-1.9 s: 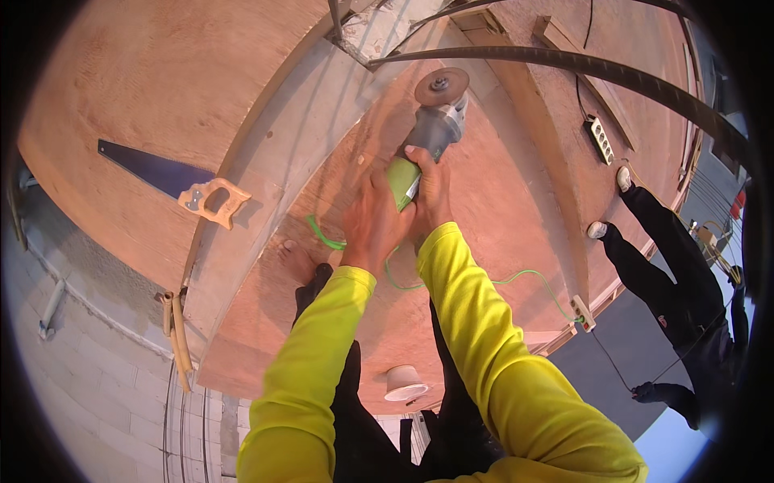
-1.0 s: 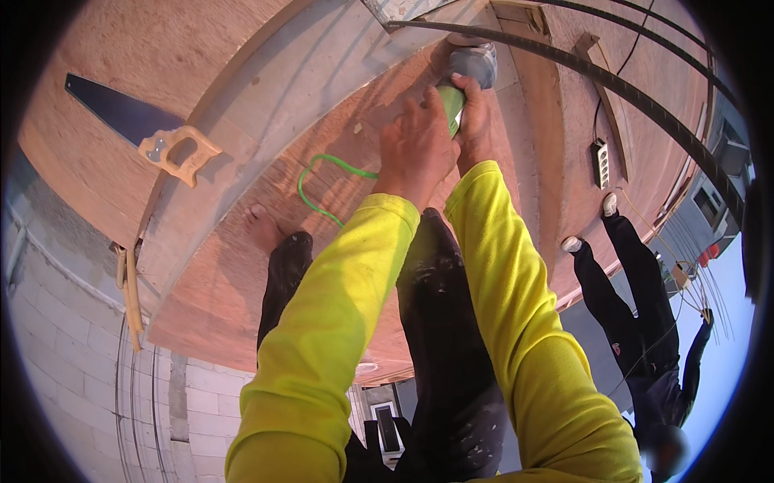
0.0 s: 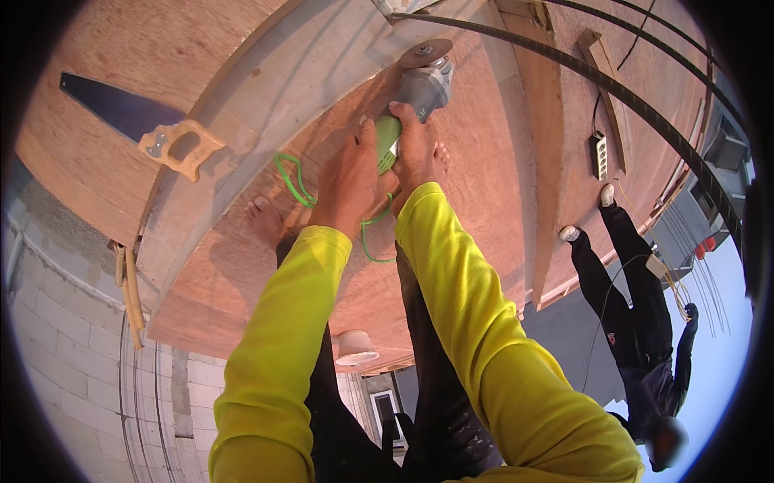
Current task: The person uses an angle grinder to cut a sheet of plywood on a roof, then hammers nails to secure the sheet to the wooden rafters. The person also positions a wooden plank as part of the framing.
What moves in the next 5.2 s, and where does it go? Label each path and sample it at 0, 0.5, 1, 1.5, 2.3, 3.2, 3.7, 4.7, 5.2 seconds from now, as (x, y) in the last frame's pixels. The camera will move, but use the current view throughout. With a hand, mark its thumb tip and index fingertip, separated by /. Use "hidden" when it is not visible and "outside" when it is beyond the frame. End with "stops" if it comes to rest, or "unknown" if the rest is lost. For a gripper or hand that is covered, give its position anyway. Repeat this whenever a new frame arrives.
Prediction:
green and grey angle grinder: (409, 106) (420, 98) (428, 91) (414, 99) (354, 141) (424, 116) (438, 98) (385, 189) (549, 153)
left hand: (388, 172)/(368, 117) (397, 167)/(377, 113) (404, 154)/(387, 105) (378, 168)/(366, 112) (320, 215)/(308, 160) (389, 175)/(381, 115) (422, 164)/(400, 113) (376, 274)/(345, 224) (464, 135)/(440, 98)
right hand: (393, 106)/(400, 106) (404, 98)/(410, 97) (414, 88)/(417, 86) (396, 96)/(405, 98) (334, 143)/(352, 134) (411, 108)/(415, 108) (428, 92)/(425, 92) (363, 197)/(376, 188) (540, 167)/(543, 152)

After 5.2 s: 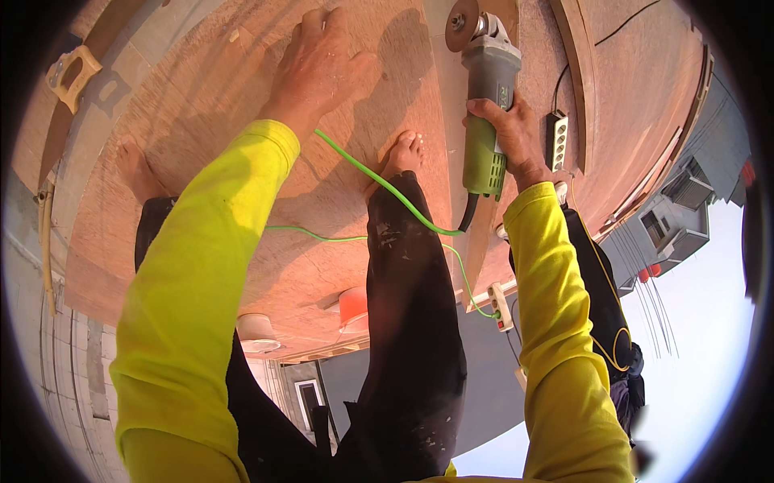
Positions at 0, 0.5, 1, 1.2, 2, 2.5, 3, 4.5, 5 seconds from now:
green and grey angle grinder: (489, 97) (474, 125) (457, 52) (445, 7) (467, 145) (464, 112) (458, 137) (448, 140) (443, 153)
green power cord: (380, 181) (380, 181) (380, 181) (380, 181) (380, 181) (380, 181) (396, 172) (432, 290) (423, 316)
left hand: (363, 56)/(337, 9) (327, 24)/outside (328, 34)/outside (328, 35)/outside (316, 25)/outside (318, 16)/outside (367, 163)/(370, 141) (431, 297)/(429, 280) (443, 316)/(445, 304)
right hand: (473, 108)/(483, 98) (468, 140)/(480, 110) (454, 69)/(462, 41) (440, 12)/outside (466, 163)/(475, 132) (460, 126)/(466, 97) (454, 144)/(467, 120) (449, 155)/(456, 133) (442, 170)/(450, 147)

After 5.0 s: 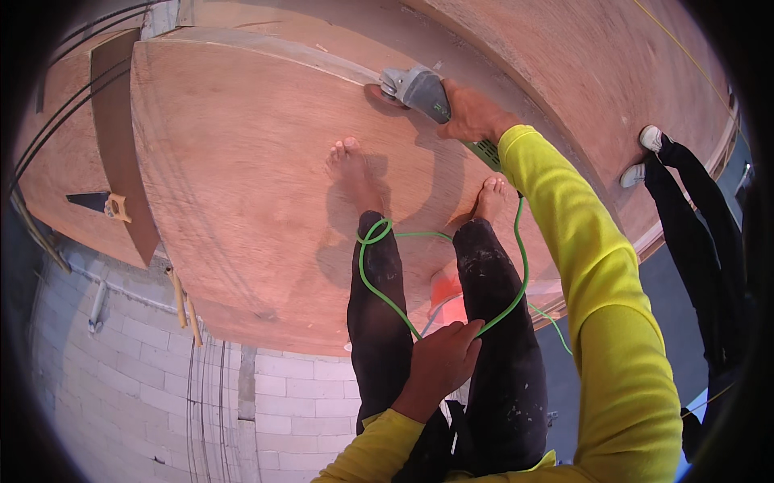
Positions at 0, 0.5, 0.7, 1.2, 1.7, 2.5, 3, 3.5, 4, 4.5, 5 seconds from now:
green and grey angle grinder: (435, 105) (469, 132) (411, 97) (452, 110) (479, 122) (474, 116) (496, 133) (455, 108) (517, 149) (488, 128) (532, 162)
green power cord: (441, 342) (458, 345) (453, 344) (466, 348) (486, 343) (493, 313) (523, 305) (521, 303) (525, 310) (526, 309) (534, 307)
left hand: (478, 339)/(482, 321) (485, 348)/(488, 334) (484, 346)/(486, 331) (494, 351)/(497, 335) (515, 342)/(517, 323) (520, 307)/(520, 289) (543, 303)/(546, 287) (541, 302)/(543, 287) (547, 309)/(549, 297) stops
right hand: (444, 127)/(446, 92) (470, 156)/(478, 123) (411, 125)/(423, 85) (452, 130)/(455, 90) (481, 142)/(482, 104) (474, 137)/(478, 104) (499, 154)/(501, 123) (459, 127)/(458, 94) (521, 167)/(520, 134) (491, 148)/(490, 117) (536, 182)/(538, 154)

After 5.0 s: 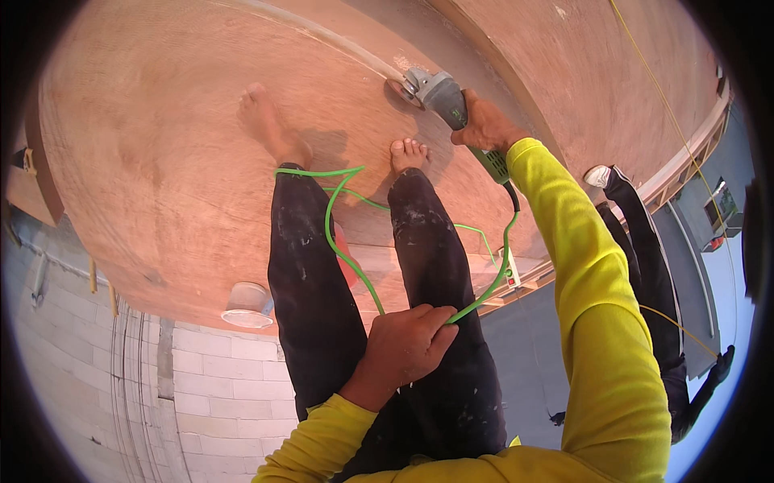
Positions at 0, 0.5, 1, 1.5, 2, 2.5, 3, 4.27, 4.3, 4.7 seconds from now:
green and grey angle grinder: (453, 112) (464, 123) (441, 91) (480, 134) (481, 139) (465, 122) (460, 111) (505, 163) (503, 159) (514, 170)
green power cord: (416, 326) (443, 344) (464, 331) (489, 324) (490, 324) (489, 326) (486, 327) (511, 331) (509, 331) (521, 324)
left hand: (449, 329)/(452, 312) (471, 344)/(475, 323) (486, 325)/(493, 309) (508, 323)/(513, 310) (509, 326)/(513, 314) (508, 327)/(513, 314) (507, 329)/(510, 317) (526, 330)/(529, 321) (525, 330)/(528, 321) (536, 324)/(538, 316)
right hand: (455, 138)/(465, 103) (460, 143)/(472, 111) (437, 111)/(442, 75) (478, 154)/(486, 121) (481, 159)/(486, 127) (465, 142)/(471, 107) (450, 118)/(440, 102) (504, 185)/(510, 156) (500, 180)/(506, 150) (512, 186)/(520, 158)

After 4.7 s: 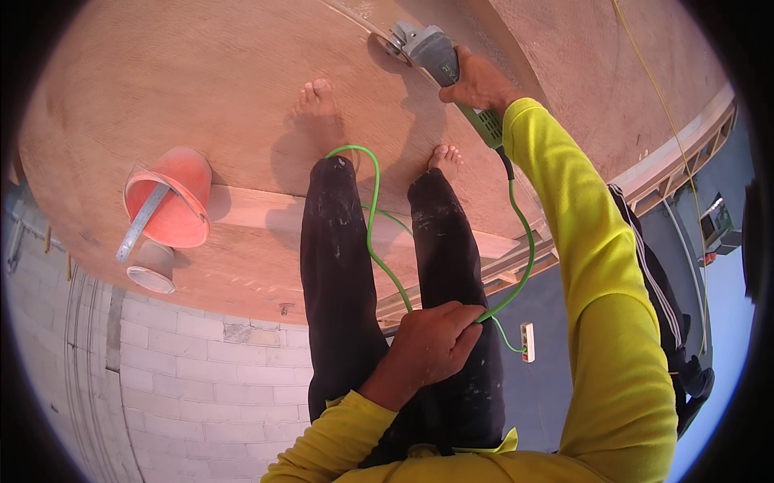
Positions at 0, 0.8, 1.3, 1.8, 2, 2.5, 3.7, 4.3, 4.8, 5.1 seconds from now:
green and grey angle grinder: (447, 72) (497, 140) (508, 152) (529, 173) (534, 173) (512, 154) (530, 190) (543, 213) (536, 214) (538, 238)
green power cord: (443, 324) (448, 321) (448, 320) (476, 339) (490, 323) (497, 323) (496, 318) (504, 314) (498, 322) (496, 327)
left hand: (473, 328)/(481, 312) (473, 324)/(477, 312) (475, 325)/(477, 307) (499, 340)/(502, 321) (509, 323)/(513, 312) (515, 325)/(518, 314) (510, 320)/(513, 307) (515, 319)/(517, 304) (503, 328)/(504, 316) (497, 337)/(502, 321)
right hand: (443, 93)/(458, 59) (497, 161)/(507, 127) (505, 173)/(516, 142) (525, 191)/(537, 168) (529, 191)/(541, 164) (509, 173)/(519, 148) (528, 207)/(536, 184) (541, 228)/(550, 211) (528, 228)/(540, 216) (531, 250)/(546, 236)

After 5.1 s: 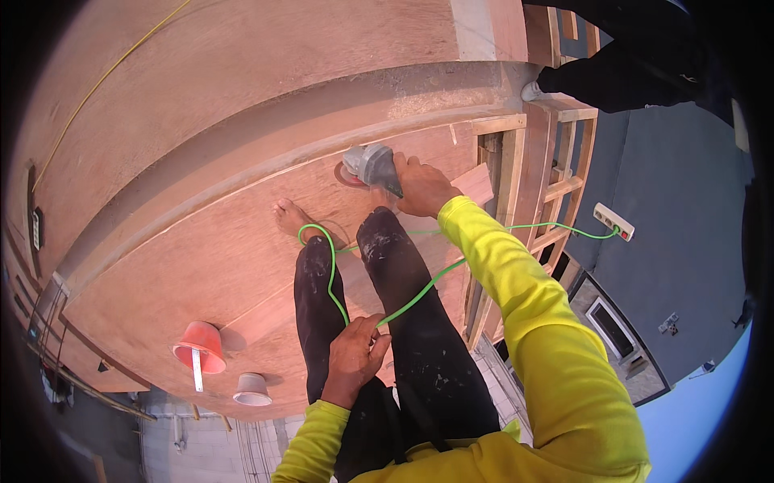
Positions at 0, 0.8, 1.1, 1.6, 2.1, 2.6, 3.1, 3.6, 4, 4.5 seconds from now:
green and grey angle grinder: (387, 175) (433, 128) (457, 126) (479, 121) (431, 128) (424, 128) (396, 136) (431, 127) (456, 123) (490, 120)
green power cord: (365, 327) (446, 267) (458, 261) (464, 258) (454, 266) (453, 269) (451, 273) (449, 274) (456, 270) (475, 254)
left hand: (387, 335)/(382, 312) (469, 270)/(461, 245) (483, 263)/(473, 239) (489, 263)/(480, 238) (477, 260)/(475, 247) (476, 264)/(477, 253) (475, 268)/(477, 257) (473, 270)/(474, 262) (479, 266)/(479, 252) (500, 255)/(496, 232)
right hand: (393, 194)/(401, 159) (451, 144)/(445, 122) (473, 140)/(467, 119) (488, 137)/(486, 117) (449, 143)/(440, 118) (442, 144)/(435, 120) (412, 153)/(406, 126) (447, 144)/(442, 121) (471, 139)/(467, 117) (500, 137)/(498, 115)

